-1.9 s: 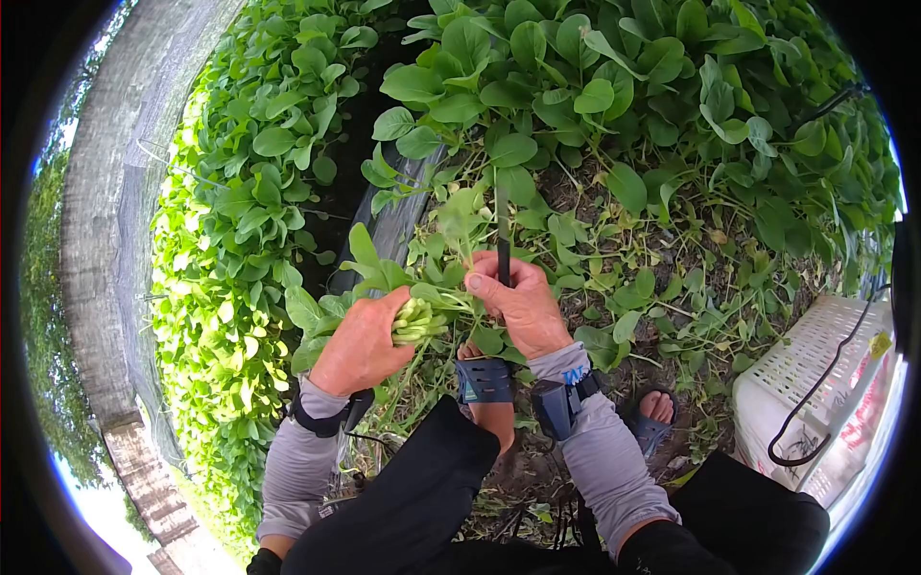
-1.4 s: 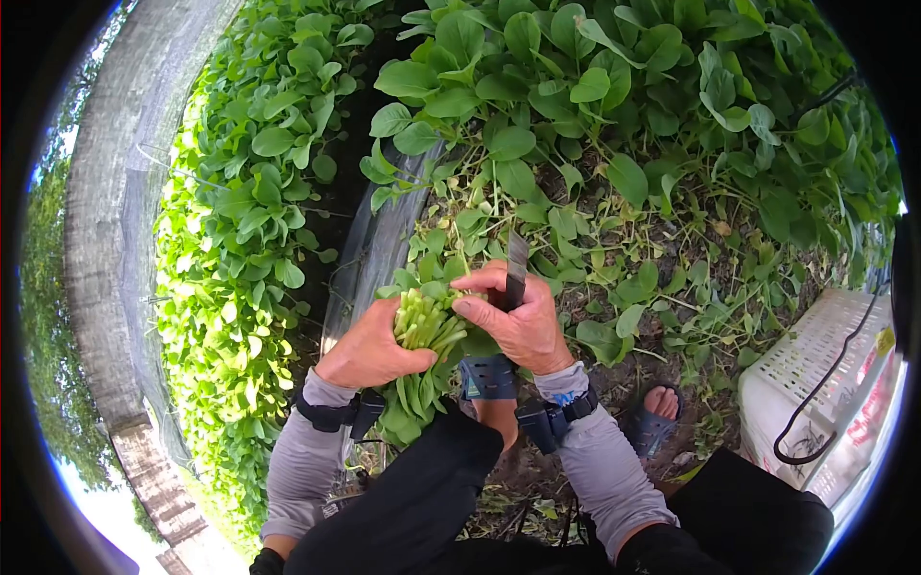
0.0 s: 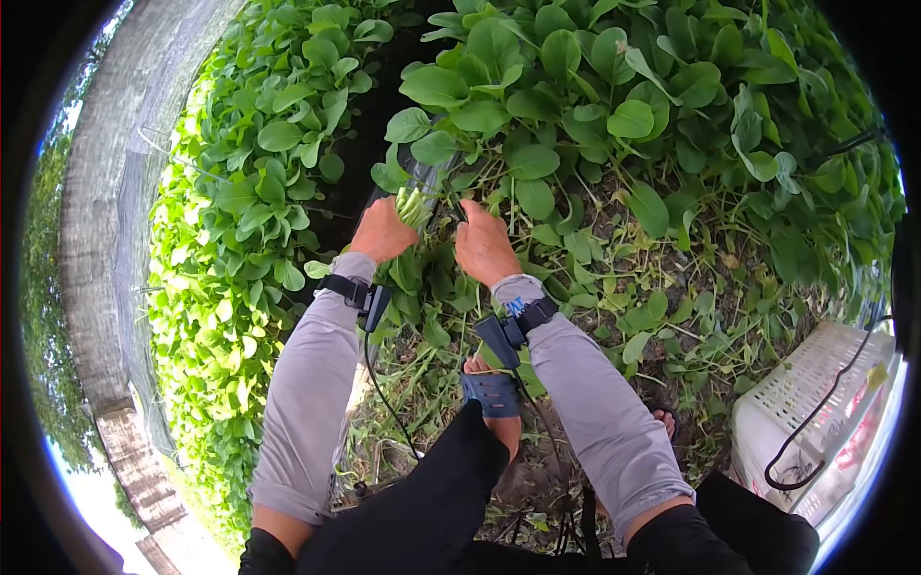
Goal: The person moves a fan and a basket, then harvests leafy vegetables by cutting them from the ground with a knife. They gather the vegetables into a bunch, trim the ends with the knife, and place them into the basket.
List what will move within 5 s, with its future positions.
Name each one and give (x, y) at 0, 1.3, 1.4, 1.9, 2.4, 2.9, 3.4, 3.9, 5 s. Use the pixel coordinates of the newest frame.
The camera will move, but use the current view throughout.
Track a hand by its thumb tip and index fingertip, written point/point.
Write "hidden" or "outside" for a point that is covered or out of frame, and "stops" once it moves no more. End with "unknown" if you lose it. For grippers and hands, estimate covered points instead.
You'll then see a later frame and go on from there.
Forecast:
black-handled knife: (456, 206) (481, 225) (489, 223) (508, 182) (506, 190) (504, 199) (588, 192) (522, 213) (488, 159)
bunch of leafy greens: (409, 237) (429, 305) (435, 307) (436, 208) (453, 189) (437, 223) (400, 311) (446, 300) (417, 190)
left hand: (413, 231)/(402, 203) (433, 309)/(440, 265) (440, 301)/(447, 254) (448, 196)/(447, 167) (459, 188)/(445, 169) (443, 217)/(434, 197) (404, 307)/(416, 270) (455, 297)/(462, 249) (416, 185)/(411, 166)
right hand: (462, 226)/(465, 203) (474, 268)/(475, 266) (472, 260)/(471, 261) (517, 205)/(515, 189) (509, 198)/(512, 174) (496, 210)/(490, 208) (562, 216)/(558, 215) (493, 252)/(489, 252) (490, 185)/(491, 168)

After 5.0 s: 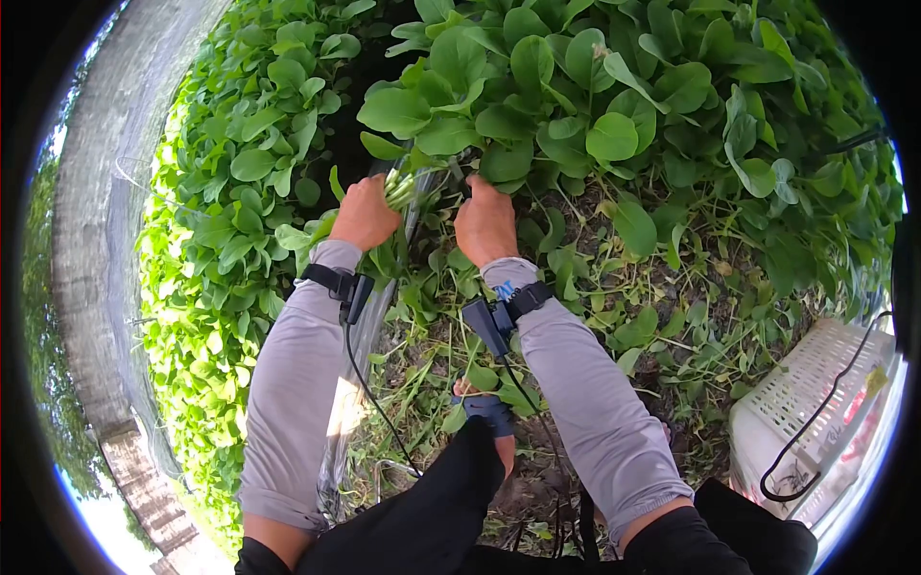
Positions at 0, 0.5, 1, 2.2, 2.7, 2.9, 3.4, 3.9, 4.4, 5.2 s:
black-handled knife: (463, 178) (462, 208) (596, 219) (404, 322) (337, 355) (331, 497) hidden hidden hidden hidden
bunch of leafy greens: (391, 216) (380, 246) (386, 338) (406, 353) (365, 395) (445, 387) (879, 331) hidden hidden (775, 390)
left hand: (390, 211)/(384, 190) (381, 242)/(370, 223) (378, 334)/(390, 282) (414, 346)/(403, 300) (318, 411)/(313, 362) (251, 522)/(250, 429) outside outside outside outside
right hand: (467, 206)/(467, 187) (457, 228)/(458, 219) (537, 237)/(549, 222) (420, 344)/(420, 305) (334, 458)/(353, 354) (346, 521)/(340, 437) unknown

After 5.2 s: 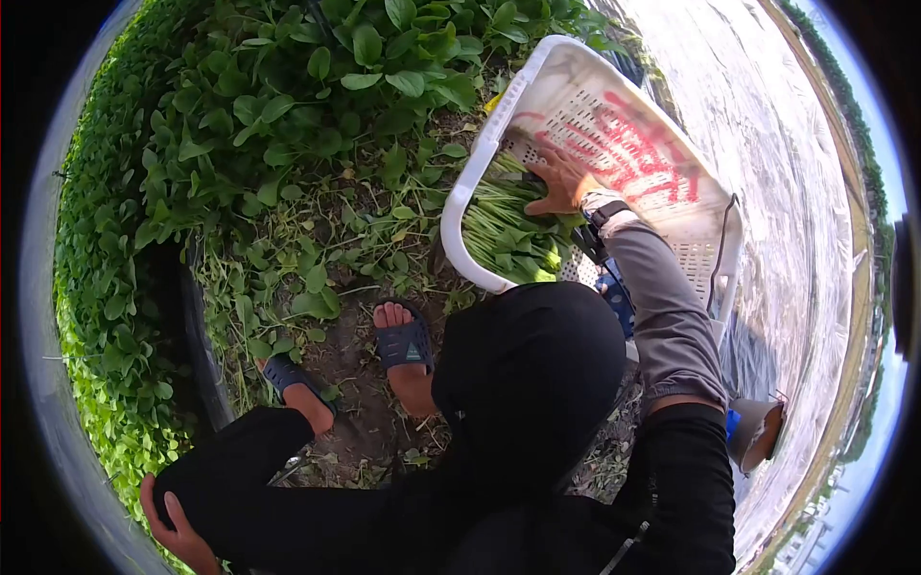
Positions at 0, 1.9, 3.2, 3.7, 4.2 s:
black-handled knife: hidden (653, 234) hidden (694, 376) (693, 387)
bunch of leafy greens: (521, 208) (587, 182) stops
white plastic basket with red lettering: (597, 208) (597, 208) (628, 228) (647, 231) (659, 250)
right hand: (531, 210)/(528, 163) (624, 265)/(601, 265) (704, 360)/(715, 348) (688, 382)/(700, 374) (686, 394)/(697, 383)

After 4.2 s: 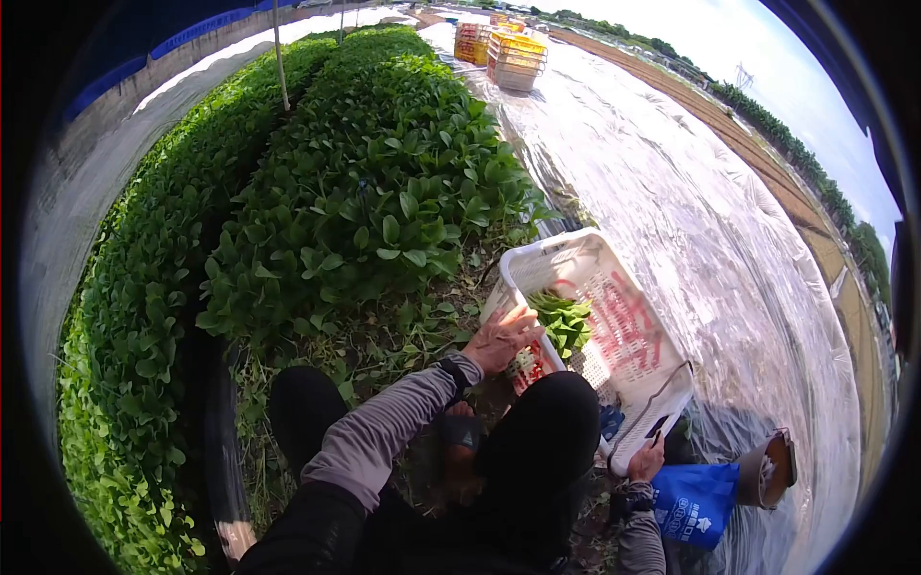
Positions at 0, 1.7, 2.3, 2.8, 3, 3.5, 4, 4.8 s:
black-handled knife: (658, 434) hidden (693, 374) (525, 315) (470, 295) (475, 314) (438, 293) (482, 278)
white plastic basket with red lettering: (593, 342) (545, 328) stops

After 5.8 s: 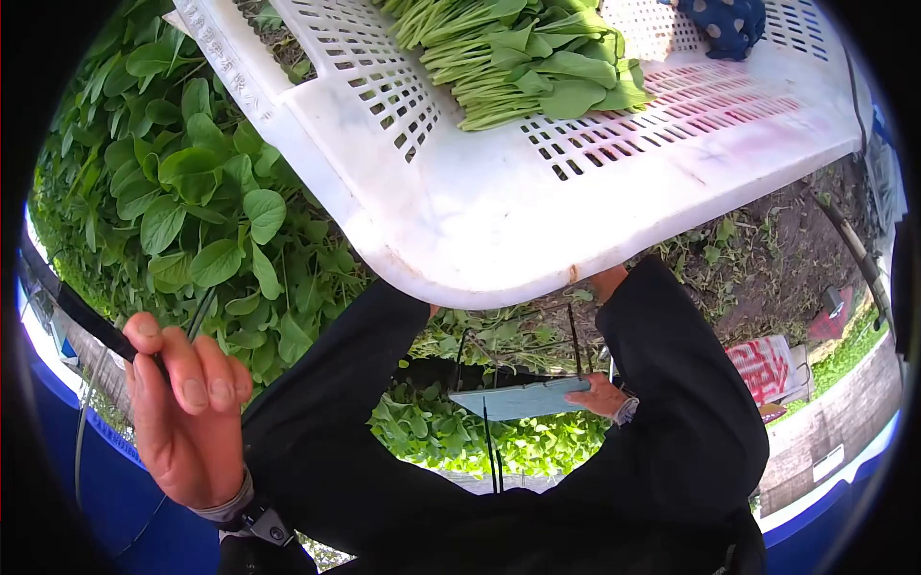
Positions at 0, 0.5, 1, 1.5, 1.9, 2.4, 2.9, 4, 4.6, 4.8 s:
black-handled knife: (94, 323) (135, 518) (162, 520) (229, 516) outside outside outside outside outside outside
small teal stool: (521, 398) (550, 333) hidden hidden hidden hidden hidden hidden (555, 386) (555, 386)
metal wire-cage fan: (668, 401) (668, 401) (668, 401) (668, 401) (668, 401) (668, 401) (668, 401) (668, 401) (675, 416) (701, 422)
left hand: (134, 354)/(148, 328) (158, 503)/(132, 477) (126, 389)/(105, 324) (273, 487)/(287, 431) (344, 529)/(361, 483) (387, 534)/(418, 501) (413, 537)/(448, 503) (437, 554)/(472, 532) outside/(516, 574) outside/(517, 571)
right hand: (560, 396)/(564, 381) (591, 282)/(594, 274) (656, 496)/(652, 501) (598, 499)/(604, 489) (585, 484)/(590, 474) (564, 457)/(558, 450) (562, 449)/(561, 448) (675, 469)/(661, 452) (687, 462)/(697, 456) (707, 469)/(741, 459)

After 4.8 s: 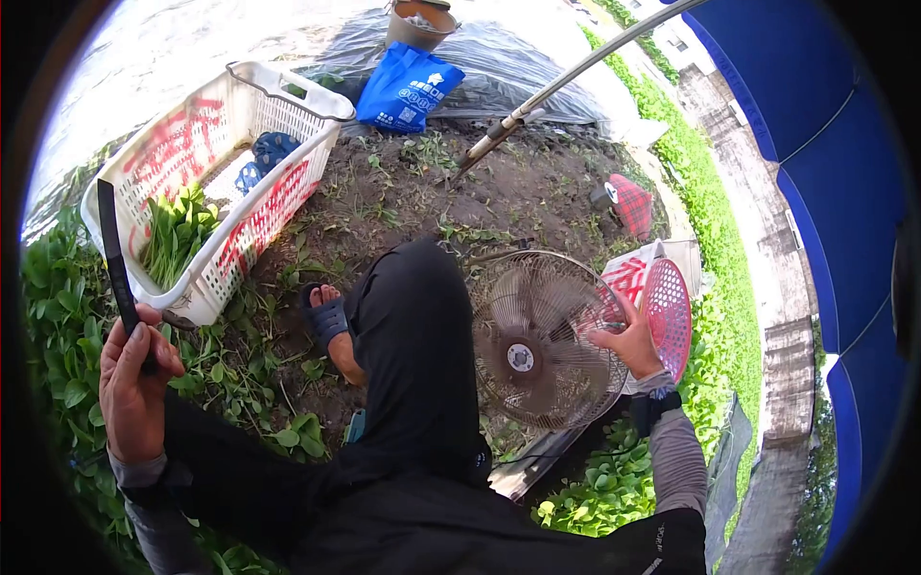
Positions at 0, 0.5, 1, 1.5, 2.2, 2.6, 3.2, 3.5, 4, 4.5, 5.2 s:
black-handled knife: (121, 280) (97, 306) (100, 294) (104, 287) (110, 279) (202, 383) (56, 380) hidden (132, 293) (154, 305) (130, 313)
metal wire-cage fan: (541, 342) (508, 262) (515, 261) (529, 257) (529, 257) (529, 257) hidden hidden hidden hidden hidden
left hand: (137, 324)/(150, 309) (121, 353)/(131, 339) (123, 345)/(132, 330) (117, 338)/(133, 315) unknown
right hand: (590, 338)/(608, 294) (546, 231)/(545, 202) (562, 203)/(573, 193) (252, 211)/(278, 188) (108, 301)/(117, 315) (221, 388)/(225, 394) (80, 443)/(86, 440) unknown

